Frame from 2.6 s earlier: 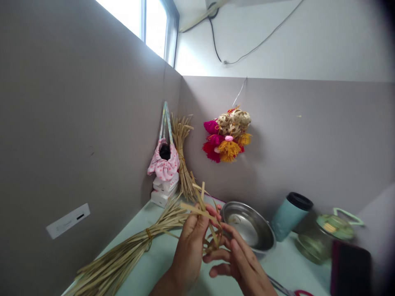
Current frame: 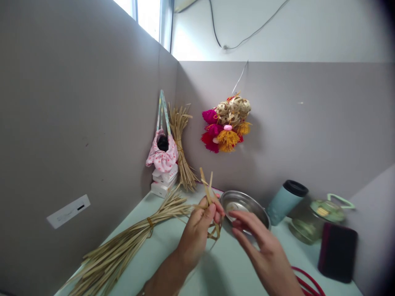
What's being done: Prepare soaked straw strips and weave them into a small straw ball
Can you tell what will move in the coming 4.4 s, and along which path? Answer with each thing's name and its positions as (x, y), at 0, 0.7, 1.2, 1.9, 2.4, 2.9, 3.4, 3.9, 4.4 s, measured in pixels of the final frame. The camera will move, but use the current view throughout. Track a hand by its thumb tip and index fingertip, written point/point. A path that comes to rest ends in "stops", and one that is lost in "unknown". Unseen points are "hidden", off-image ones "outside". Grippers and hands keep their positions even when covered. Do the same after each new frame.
partly woven straw ball with loose strips: (213, 220) (243, 231) (236, 231) (240, 251) (236, 247) (223, 254) (224, 246) (236, 236) (236, 232)
left hand: (215, 202)/(221, 217) (244, 239)/(255, 253) (241, 235)/(246, 230) (250, 262)/(252, 246) (248, 267)/(253, 235) (223, 214)/(227, 196) (224, 215)/(225, 197) (207, 223)/(216, 212) (223, 217)/(224, 212)
right hand: (231, 231)/(227, 217) (231, 235)/(238, 235) (240, 227)/(237, 227) (233, 251)/(236, 258) (235, 242)/(234, 251) (230, 242)/(233, 252) (217, 250)/(220, 261) (252, 225)/(252, 232) (258, 227)/(258, 233)

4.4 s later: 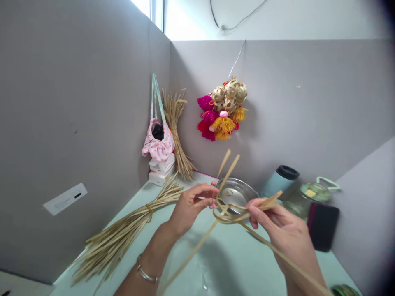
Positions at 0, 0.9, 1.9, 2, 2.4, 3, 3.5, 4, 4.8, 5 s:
partly woven straw ball with loose strips: (230, 212) (229, 221) (229, 210) (230, 210) (230, 205) (228, 212) (225, 211) (223, 212) (214, 210) (203, 206)
left hand: (218, 199)/(219, 195) (231, 210)/(234, 210) (222, 211)/(227, 192) (223, 211)/(229, 196) (218, 200)/(220, 191) (234, 220)/(238, 202) (229, 214)/(239, 199) (231, 216)/(239, 205) (219, 207)/(221, 220) (212, 201)/(214, 213)
right hand: (250, 206)/(250, 211) (237, 211)/(235, 207) (246, 203)/(243, 201) (246, 203)/(242, 200) (246, 201)/(245, 203) (229, 205)/(230, 212) (227, 205)/(227, 206) (226, 205)/(224, 210) (221, 206)/(214, 206) (240, 193)/(234, 194)

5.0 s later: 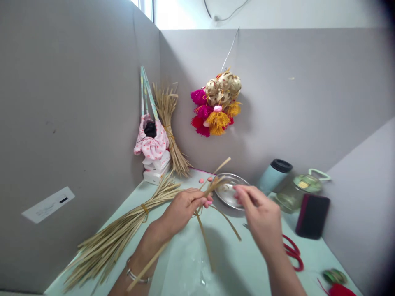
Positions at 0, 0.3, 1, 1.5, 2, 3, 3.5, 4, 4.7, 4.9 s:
partly woven straw ball with loose strips: (199, 204) (193, 203) (193, 204) (201, 209) (208, 211) (206, 226) (207, 216) (214, 218) (216, 231) (219, 232)
small straw ring: (226, 188) (228, 189) (237, 187) (245, 194) (244, 197) (227, 207) (221, 204) (222, 213) (228, 222) (230, 222)
left hand: (208, 198)/(210, 210) (201, 193)/(202, 206) (203, 196)/(205, 210) (209, 202)/(213, 215) (214, 208)/(219, 218) (219, 217)/(223, 233) (218, 210)/(220, 223) (220, 216)/(224, 208) (225, 220)/(235, 204) (228, 224)/(241, 213)
right hand: (235, 189)/(229, 190) (227, 187)/(228, 182) (232, 187)/(233, 185) (244, 195)/(245, 183) (246, 201)/(244, 188) (230, 210)/(231, 188) (222, 211)/(232, 180) (225, 207)/(225, 213) (234, 203)/(234, 209) (234, 202)/(234, 207)

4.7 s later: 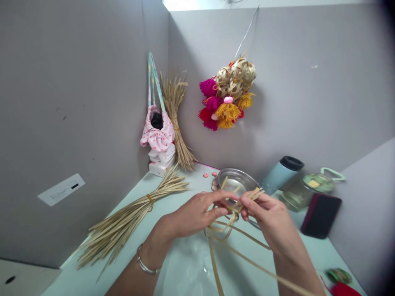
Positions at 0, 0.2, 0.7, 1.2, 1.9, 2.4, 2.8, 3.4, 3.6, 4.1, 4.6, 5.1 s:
partly woven straw ball with loose strips: (222, 224) (225, 225) (221, 226) (226, 229) (218, 185) (228, 192) (229, 195) (225, 196) (228, 195) (231, 193) (233, 192) (232, 199)
left hand: (232, 213)/(243, 199) (235, 217)/(248, 208) (227, 215)/(237, 226) (229, 256)/(238, 228) (223, 211)/(215, 180) (238, 216)/(226, 187) (233, 217)/(228, 187) (223, 191)/(220, 188) (226, 196)/(225, 188) (232, 206)/(226, 185) (232, 199)/(219, 180) (230, 202)/(228, 184)
right hand: (242, 198)/(241, 203) (242, 196)/(242, 201) (235, 196)/(235, 201) (239, 196)/(238, 200) (261, 187)/(258, 183) (231, 202)/(233, 181) (232, 206)/(232, 182) (227, 204)/(228, 189) (230, 199)/(232, 189) (232, 200)/(236, 187) (233, 201)/(237, 187) (243, 210)/(240, 195)

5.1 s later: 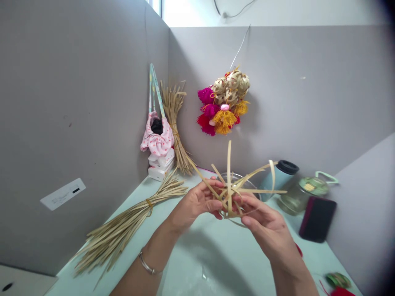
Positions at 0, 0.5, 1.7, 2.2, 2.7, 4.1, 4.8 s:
partly woven straw ball with loose strips: (230, 202) (229, 203) (234, 200) (225, 199) (201, 168) (230, 196) (227, 198)
left hand: (227, 205)/(226, 188) (226, 207)/(222, 191) (227, 203)/(224, 198) (229, 213)/(231, 188) (196, 174)/(193, 167) (233, 203)/(215, 179) (234, 210)/(226, 187)
right hand: (240, 213)/(237, 198) (238, 211)/(238, 204) (242, 199)/(241, 188) (236, 207)/(238, 192) unknown

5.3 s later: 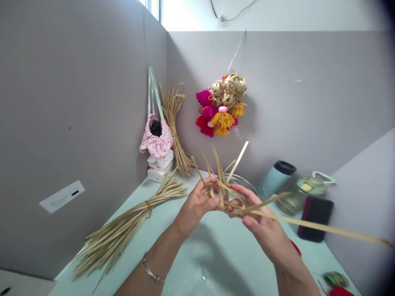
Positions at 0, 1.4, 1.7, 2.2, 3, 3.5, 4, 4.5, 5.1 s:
left hand: (222, 198)/(219, 182) (228, 201)/(222, 189) (228, 210)/(224, 192) (222, 202)/(218, 189) (226, 209)/(220, 192) (225, 209)/(220, 193) (225, 206)/(219, 192) (221, 206)/(218, 186) (224, 203)/(221, 191)
right hand: (237, 212)/(231, 187) (225, 204)/(228, 193) (229, 199)/(230, 194) (225, 203)/(225, 191) (227, 202)/(228, 191) (227, 199)/(226, 192) (228, 202)/(228, 188) stops

